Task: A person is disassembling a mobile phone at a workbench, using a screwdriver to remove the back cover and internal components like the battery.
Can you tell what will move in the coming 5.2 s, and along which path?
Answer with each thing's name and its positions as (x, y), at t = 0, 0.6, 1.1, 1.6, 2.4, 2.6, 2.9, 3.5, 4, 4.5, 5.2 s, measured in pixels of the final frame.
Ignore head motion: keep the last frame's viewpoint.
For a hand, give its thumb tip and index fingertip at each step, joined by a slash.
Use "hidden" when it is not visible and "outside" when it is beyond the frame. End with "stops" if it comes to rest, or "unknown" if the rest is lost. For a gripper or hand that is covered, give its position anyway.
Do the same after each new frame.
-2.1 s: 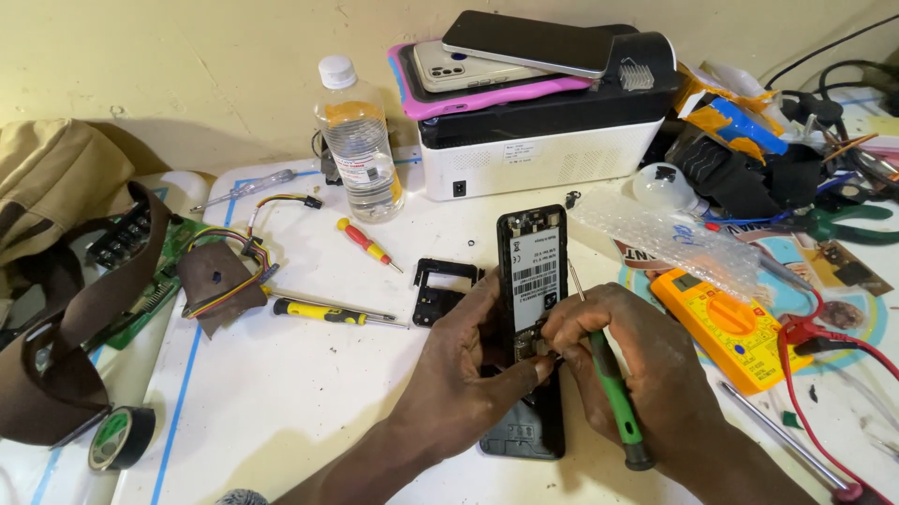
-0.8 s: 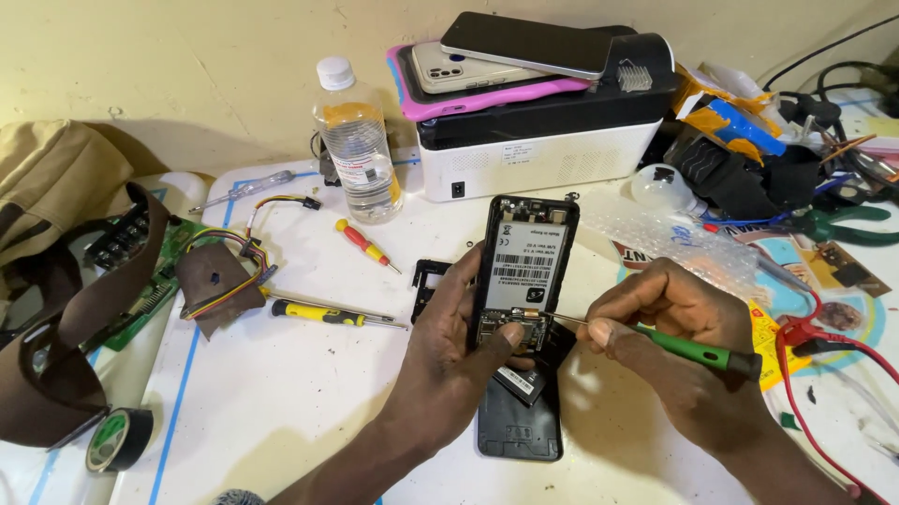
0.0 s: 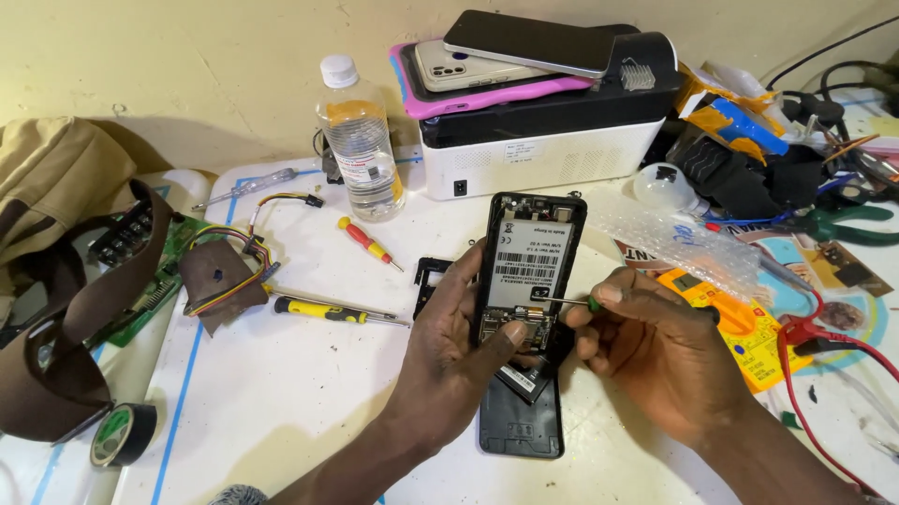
opened black phone with white barcode label: (528, 274) (530, 276) (528, 271) (512, 273) (465, 286) (464, 288) (464, 290) (462, 290) (460, 286) (460, 291) (467, 293)
green-handled screwdriver: (632, 307) (654, 333) (621, 308) (654, 299) (628, 374) (611, 382) (604, 381) (582, 398) (627, 364) (600, 376) (604, 371)
left hand: (524, 324)/(500, 235) (527, 320)/(511, 239) (525, 321)/(500, 235) (519, 315)/(496, 236) (500, 301)/(470, 256) (498, 300)/(495, 275) (502, 299)/(511, 282) (501, 299)/(505, 274) (496, 288)/(507, 280) stops
right hand: (602, 296)/(614, 306) (589, 317)/(592, 322) (592, 295)/(604, 305) (615, 294)/(607, 278) (558, 344)/(562, 326) (549, 347)/(551, 334) (545, 348)/(542, 334) (550, 348)/(534, 335) (566, 344)/(561, 316) (548, 347)/(543, 327) (563, 341)/(546, 318)

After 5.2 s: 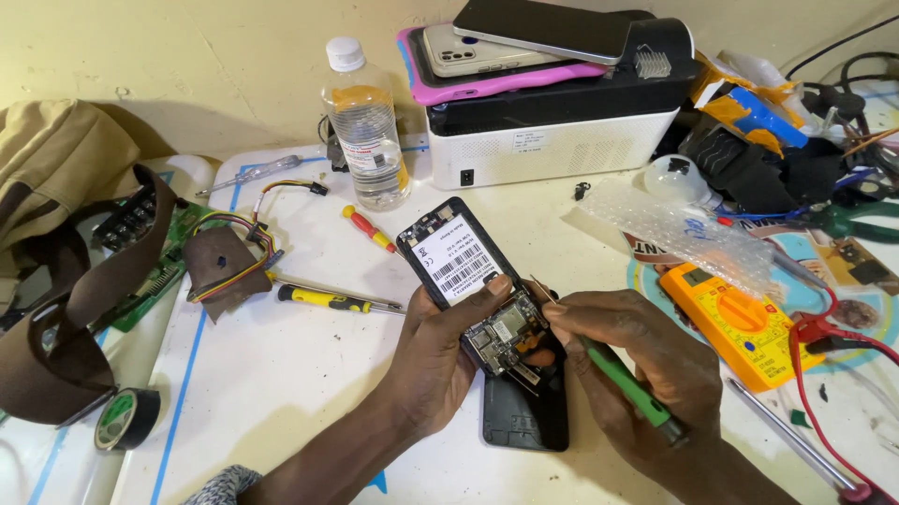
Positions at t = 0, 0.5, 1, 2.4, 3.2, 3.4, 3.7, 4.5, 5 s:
green-handled screwdriver: (612, 368) (684, 316) (658, 348) (637, 318) (642, 316) (646, 314) (650, 312) (654, 313) (658, 302)
left hand: (506, 283)/(520, 273) (508, 290)/(516, 266) (500, 281)/(500, 270) (498, 277)/(504, 251) (496, 276)/(503, 252) (494, 275)/(502, 251) (492, 275)/(503, 252) (493, 276)/(505, 250) (477, 264)/(493, 229)
right hand: (570, 335)/(554, 312) (625, 302)/(603, 302) (589, 333)/(573, 326) (590, 315)/(568, 317) (595, 313)/(577, 313) (601, 307)/(584, 315) (608, 303)/(591, 315) (615, 304)/(603, 317) (617, 286)/(619, 353)

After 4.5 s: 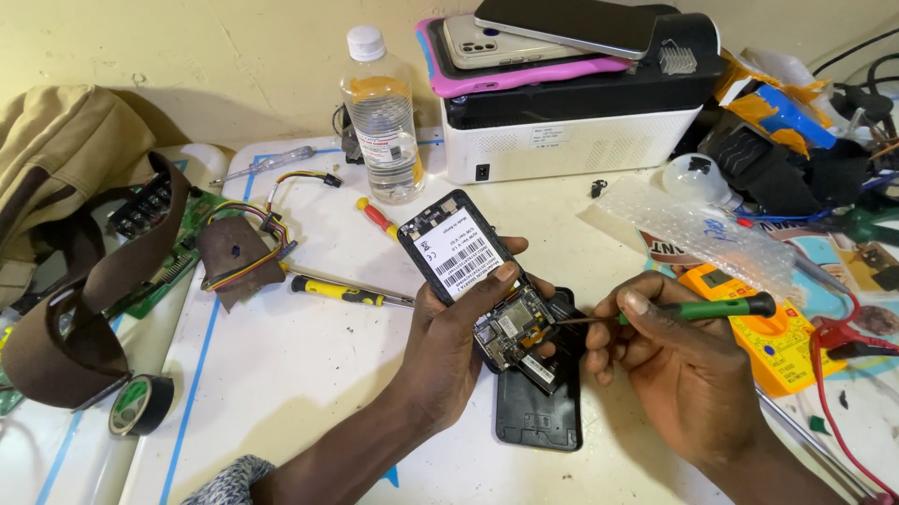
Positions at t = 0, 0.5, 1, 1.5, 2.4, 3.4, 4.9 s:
opened black phone with white barcode label: (475, 279) (474, 276) (510, 260) (510, 311) (506, 288) stops
green-handled screwdriver: (674, 313) (680, 302) (688, 297) (648, 250) (562, 280) stops
lilac smartphone with round camera: (565, 24) (565, 24) (565, 24) (565, 24) (556, 5) outside outside
left hand: (511, 272)/(522, 246) (495, 259)/(510, 224) (502, 254)/(502, 199) (479, 238)/(562, 265) (473, 229)/(551, 262) (479, 225)/(541, 260) (483, 226)/(537, 257)
right hand: (633, 303)/(621, 316) (637, 285)/(637, 353) (597, 305)/(659, 325) (573, 243)/(623, 276) (551, 25)/outside (595, 57)/outside (588, 50)/outside

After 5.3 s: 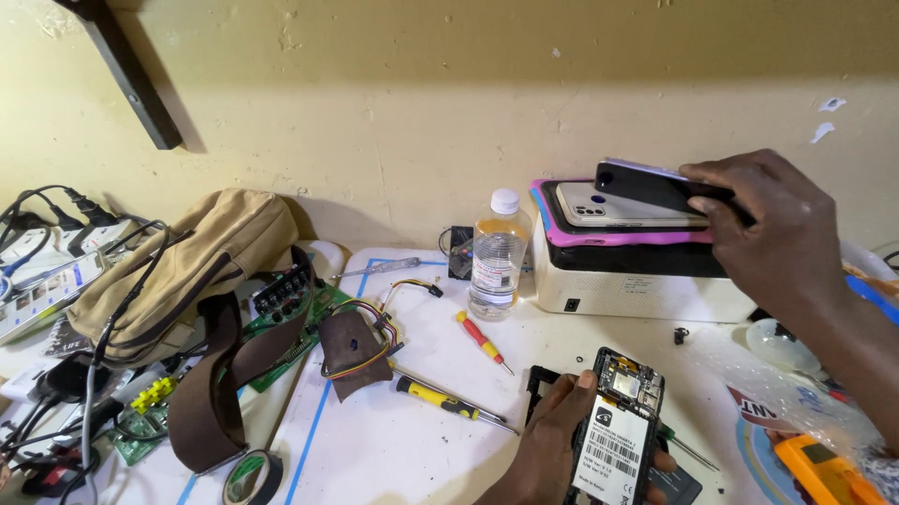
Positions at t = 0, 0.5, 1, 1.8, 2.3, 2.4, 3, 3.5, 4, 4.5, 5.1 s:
opened black phone with white barcode label: (618, 431) (612, 431) (621, 434) (627, 442) (649, 452) (645, 450) (641, 455) (637, 456) (639, 454) (633, 454) (626, 449)
lilac smartphone with round camera: (666, 187) (624, 194) (636, 195) stops
left hand: (595, 367)/(638, 400) (588, 363)/(643, 396) (587, 369)/(660, 405) (605, 377)/(649, 398) (631, 391)/(678, 434) (629, 389)/(675, 430) (623, 389)/(668, 434) (615, 394)/(654, 424) (615, 394)/(678, 426) (615, 393)/(675, 423) (607, 386)/(648, 413)
right hand: (706, 197)/(689, 163) (664, 231)/(624, 196) (697, 402)/(679, 374) (662, 439)/(647, 426) (700, 426)/(705, 389) (698, 428)/(700, 395) (696, 431)/(697, 392) (697, 435)/(694, 410) (704, 439)/(715, 396) (697, 436)/(695, 397) (656, 447)/(684, 386)

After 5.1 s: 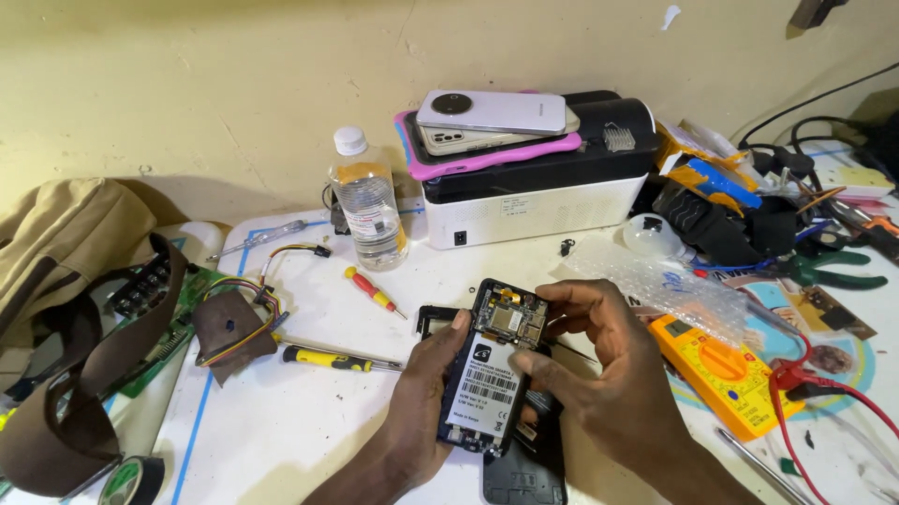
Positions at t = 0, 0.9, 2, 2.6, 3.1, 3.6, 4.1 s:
opened black phone with white barcode label: (492, 368) (489, 367) (486, 366) (470, 356) (486, 368) (490, 394) (494, 387)
left hand: (465, 313)/(515, 329) (464, 325)/(506, 338) (467, 337)/(501, 332) (448, 317)/(474, 313) (480, 348)/(500, 319) (480, 359)/(472, 305) (321, 393)/(315, 340)
right hand: (516, 360)/(542, 297) (527, 347)/(527, 291) (525, 349)/(537, 358) (526, 370)/(535, 379) (520, 360)/(530, 288) (521, 360)/(516, 312) (515, 369)/(527, 321)

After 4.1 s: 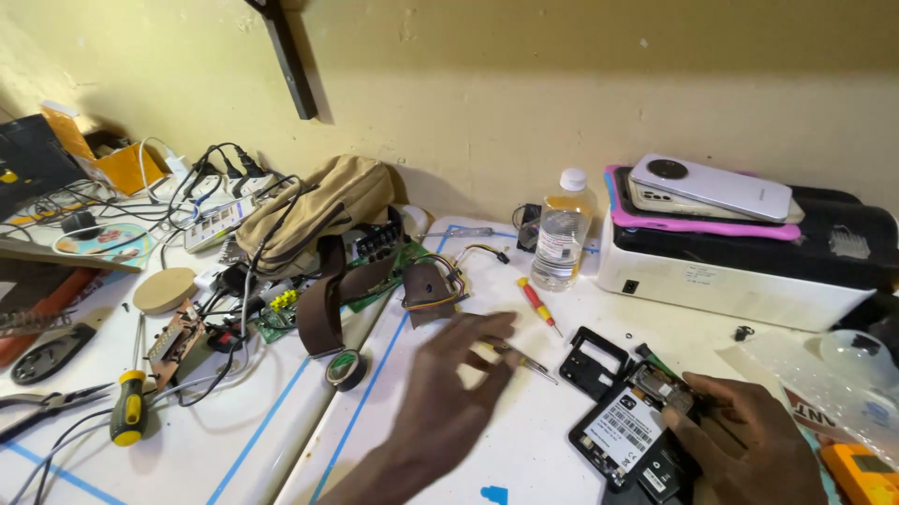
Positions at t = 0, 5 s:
opened black phone with white barcode label: (635, 424) (656, 409)
soldering iron in coil stand: (35, 334) (141, 325)
left hand: (516, 356)/(521, 317) (64, 357)/(16, 338)
right hand: (664, 415)/(686, 380) (684, 406)/(700, 375)

